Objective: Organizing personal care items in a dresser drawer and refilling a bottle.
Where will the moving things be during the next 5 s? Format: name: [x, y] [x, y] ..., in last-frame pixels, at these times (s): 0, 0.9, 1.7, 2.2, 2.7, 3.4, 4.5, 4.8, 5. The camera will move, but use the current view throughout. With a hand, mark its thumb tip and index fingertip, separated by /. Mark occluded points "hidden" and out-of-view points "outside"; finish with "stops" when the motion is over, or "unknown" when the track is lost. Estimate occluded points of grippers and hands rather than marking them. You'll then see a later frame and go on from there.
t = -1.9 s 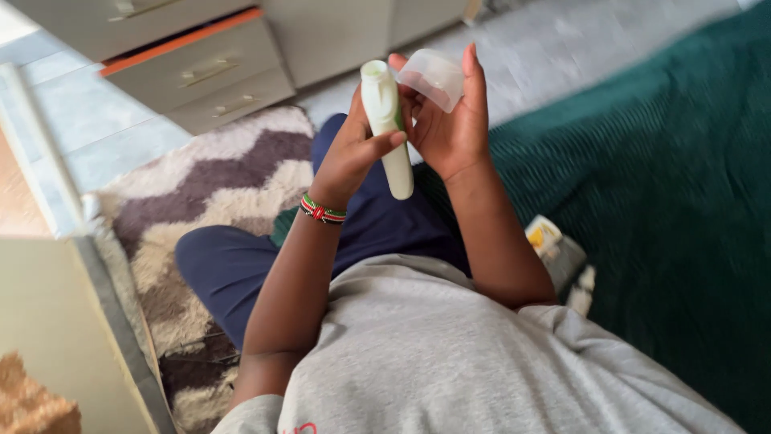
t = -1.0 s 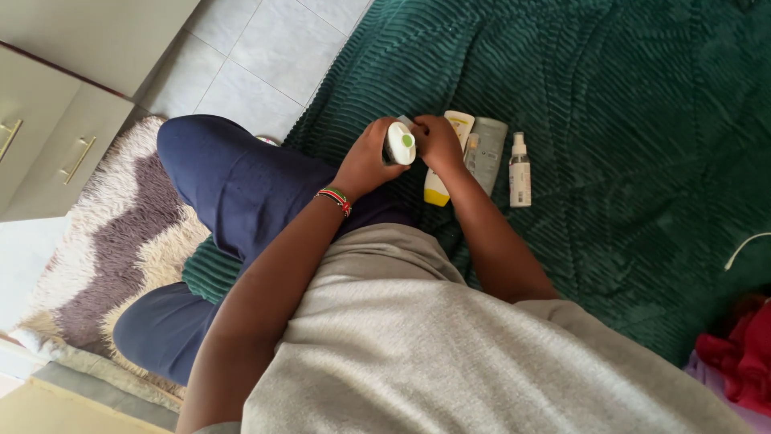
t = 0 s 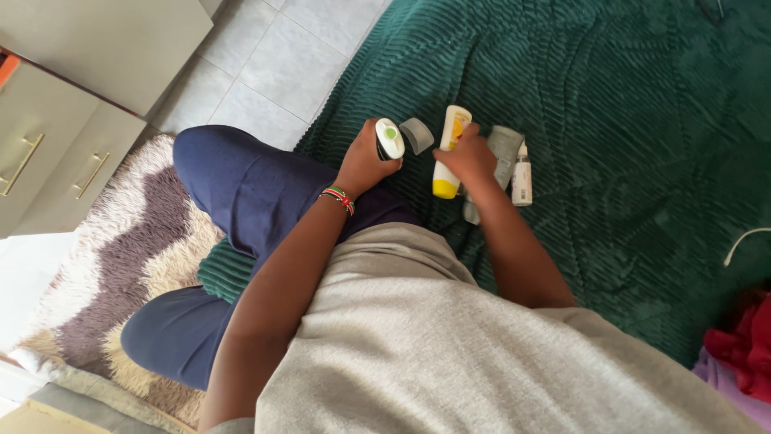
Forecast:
white bottle with green label: [387, 141] [11, 295] [16, 331] [53, 293] [94, 283] [35, 259] [18, 272] [30, 275] [21, 270]
white lotion bottle with yellow cap: [452, 152] outside outside outside outside outside outside outside outside
left hand: [399, 159]/[384, 124] [55, 276]/outside [64, 322]/outside [99, 279]/outside [125, 277]/[31, 253] [40, 284]/outside outside outside outside
right hand: [435, 154]/[469, 129] [56, 213]/[39, 229] outside outside outside [26, 258]/outside outside [16, 286]/outside [9, 282]/outside

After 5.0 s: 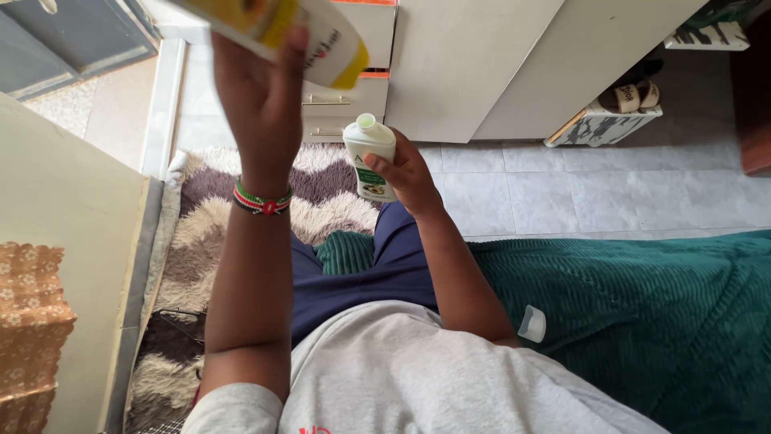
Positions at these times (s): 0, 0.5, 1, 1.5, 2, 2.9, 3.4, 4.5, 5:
white lotion bottle with yellow cap: [279, 27] [303, 24] [328, 29] [327, 30] [337, 26] [333, 26] [322, 27] stops
left hand: [314, 42]/[290, 9] [324, 34]/outside [343, 30]/[326, 7] [344, 34]/[327, 3] [353, 35]/[331, 2] [348, 25]/[333, 2] [333, 21]/[326, 3] [356, 46]/[330, 5] [349, 31]/[327, 4]

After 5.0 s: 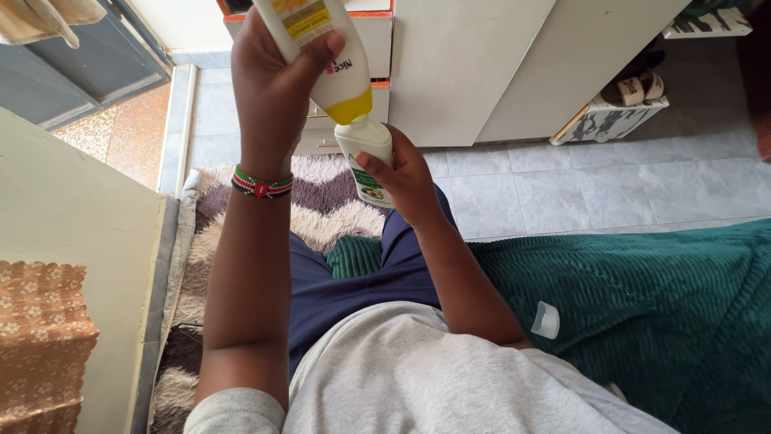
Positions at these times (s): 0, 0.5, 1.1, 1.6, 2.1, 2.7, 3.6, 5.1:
white lotion bottle with yellow cap: [314, 36] [316, 37] [320, 39] [324, 44] [314, 39] [269, 34] [281, 35] [314, 43]
left hand: [337, 37]/[314, 13] [338, 39]/[317, 12] [337, 37]/[321, 14] [341, 35]/[326, 16] [324, 24]/[314, 13] [304, 23]/[276, 8] [311, 17]/[281, 22] [332, 18]/[306, 16]

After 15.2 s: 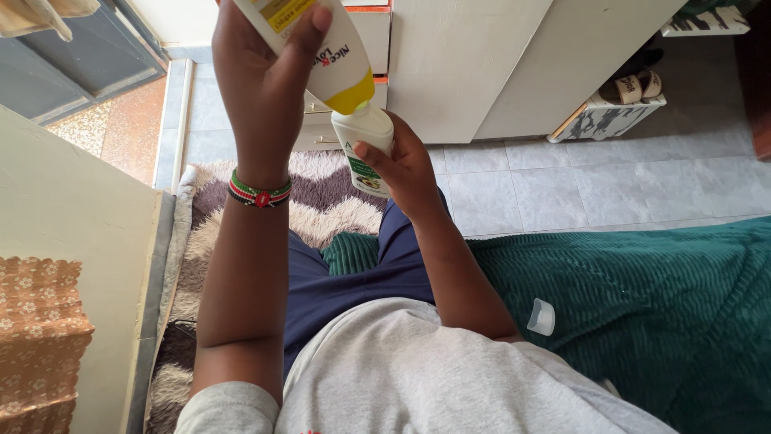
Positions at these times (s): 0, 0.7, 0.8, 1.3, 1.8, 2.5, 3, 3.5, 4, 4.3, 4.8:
left hand: [318, 18]/[296, 4] [325, 19]/[301, 6] [326, 21]/[304, 13] [326, 21]/[304, 7] [321, 19]/[298, 9] [319, 27]/[298, 14] [326, 24]/[301, 7] [326, 22]/[301, 1] [326, 27]/[300, 5] [332, 30]/[304, 4] [310, 32]/[282, 9]

